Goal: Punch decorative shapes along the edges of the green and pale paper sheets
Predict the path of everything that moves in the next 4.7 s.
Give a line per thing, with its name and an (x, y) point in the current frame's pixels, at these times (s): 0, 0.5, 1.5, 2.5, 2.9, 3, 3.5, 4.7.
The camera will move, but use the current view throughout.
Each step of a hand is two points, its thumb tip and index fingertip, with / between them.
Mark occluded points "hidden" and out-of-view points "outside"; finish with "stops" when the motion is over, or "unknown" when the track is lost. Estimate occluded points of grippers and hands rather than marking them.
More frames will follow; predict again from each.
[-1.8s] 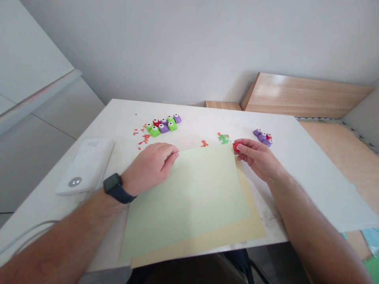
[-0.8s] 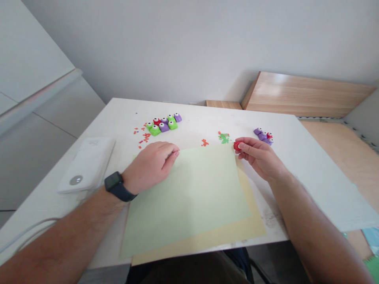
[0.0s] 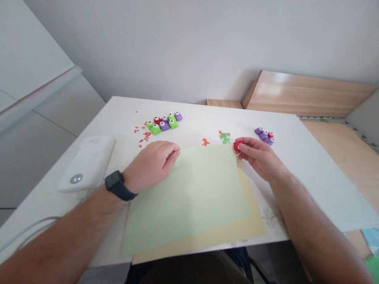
right hand: (239, 145)/(237, 143) (240, 146)/(238, 142) (235, 150)/(234, 146) stops

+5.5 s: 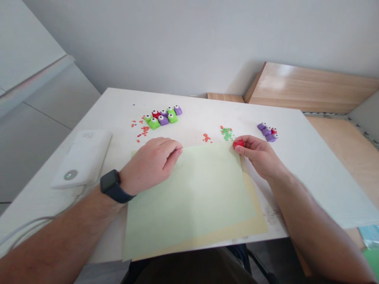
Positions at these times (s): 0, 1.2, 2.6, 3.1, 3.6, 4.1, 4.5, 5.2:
left hand: (180, 152)/(179, 156) (182, 153)/(181, 157) (213, 155)/(207, 144) (240, 152)/(231, 143) (239, 152)/(237, 145) (229, 149)/(223, 147) (219, 147)/(217, 149) (214, 148)/(212, 151)
right hand: (235, 148)/(236, 143) (233, 148)/(235, 144) (232, 147)/(232, 142) (232, 148)/(231, 142) (231, 149)/(229, 142) (231, 149)/(230, 143) (231, 149)/(229, 144) (230, 153)/(227, 146)

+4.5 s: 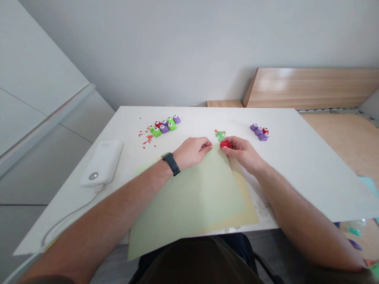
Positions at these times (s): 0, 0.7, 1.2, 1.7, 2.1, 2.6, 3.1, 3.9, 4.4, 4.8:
red craft punch: (225, 144) (224, 147) (227, 142) (232, 151) (231, 148) (230, 149) (231, 148) (238, 140) (239, 138) (239, 135)
pale green paper sheet: (187, 193) (185, 196) (185, 196) (183, 197) (183, 198) (183, 200) stops
left hand: (212, 148)/(211, 151) (208, 149)/(207, 153) (207, 149)/(207, 153) (207, 150)/(206, 154) (206, 151)/(206, 155) (205, 153)/(206, 156) stops
right hand: (222, 149)/(221, 145) (222, 152)/(220, 147) (225, 145)/(224, 142) (227, 144)/(227, 148) (220, 149)/(217, 146) (220, 150)/(220, 151) (222, 149)/(220, 150) (230, 138)/(228, 138) unknown

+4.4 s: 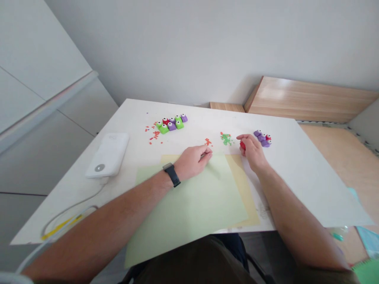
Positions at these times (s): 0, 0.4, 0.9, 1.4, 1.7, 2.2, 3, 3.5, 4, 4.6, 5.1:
red craft punch: (244, 142) (245, 140) (237, 142) (232, 149) (230, 150) (229, 150) (225, 153) stops

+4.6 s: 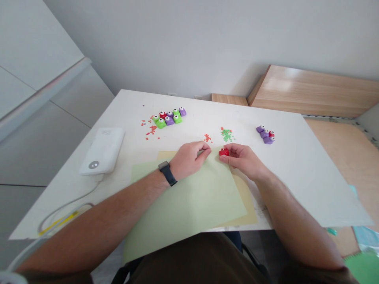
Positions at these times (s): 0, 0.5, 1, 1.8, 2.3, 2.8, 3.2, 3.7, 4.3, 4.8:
red craft punch: (224, 152) (224, 152) (224, 153) (224, 153) (226, 152) (232, 146) (242, 136) (249, 135) (247, 135) (239, 140)
right hand: (219, 158)/(221, 154) (218, 158)/(222, 155) (218, 158)/(221, 154) (218, 159)/(221, 154) (222, 157)/(223, 154) (230, 148)/(229, 145) (238, 139)/(239, 133) (247, 133)/(246, 133) (246, 133)/(245, 133) (238, 135)/(236, 137)

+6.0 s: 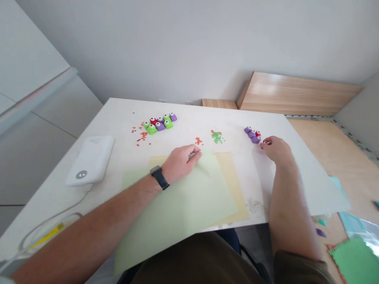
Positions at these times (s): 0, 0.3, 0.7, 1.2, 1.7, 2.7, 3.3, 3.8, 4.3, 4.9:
pale green paper sheet: (178, 198) (178, 198) (178, 198) (179, 198) (180, 200) (174, 202) (174, 204) (174, 203) (171, 196) (170, 196)
green craft punch: (168, 124) (168, 124) (168, 124) (168, 124) (168, 124) (168, 124) (169, 124) (206, 130) (216, 147) (214, 148)
left hand: (201, 154)/(200, 156) (201, 154)/(200, 156) (201, 154)/(200, 156) (201, 155)/(200, 157) (201, 155)/(200, 157) (197, 155)/(197, 157) (198, 157)/(199, 159) (196, 156)/(197, 159) (191, 150)/(192, 152) (189, 151)/(188, 154)
right hand: (262, 144)/(264, 143) (262, 142)/(267, 136) (248, 138)/(262, 129) (247, 132)/(252, 126) (253, 130)/(256, 129) (185, 130)/(182, 120) (172, 128)/(172, 124) (204, 132)/(207, 128) (216, 148)/(213, 143) (213, 149)/(213, 147)

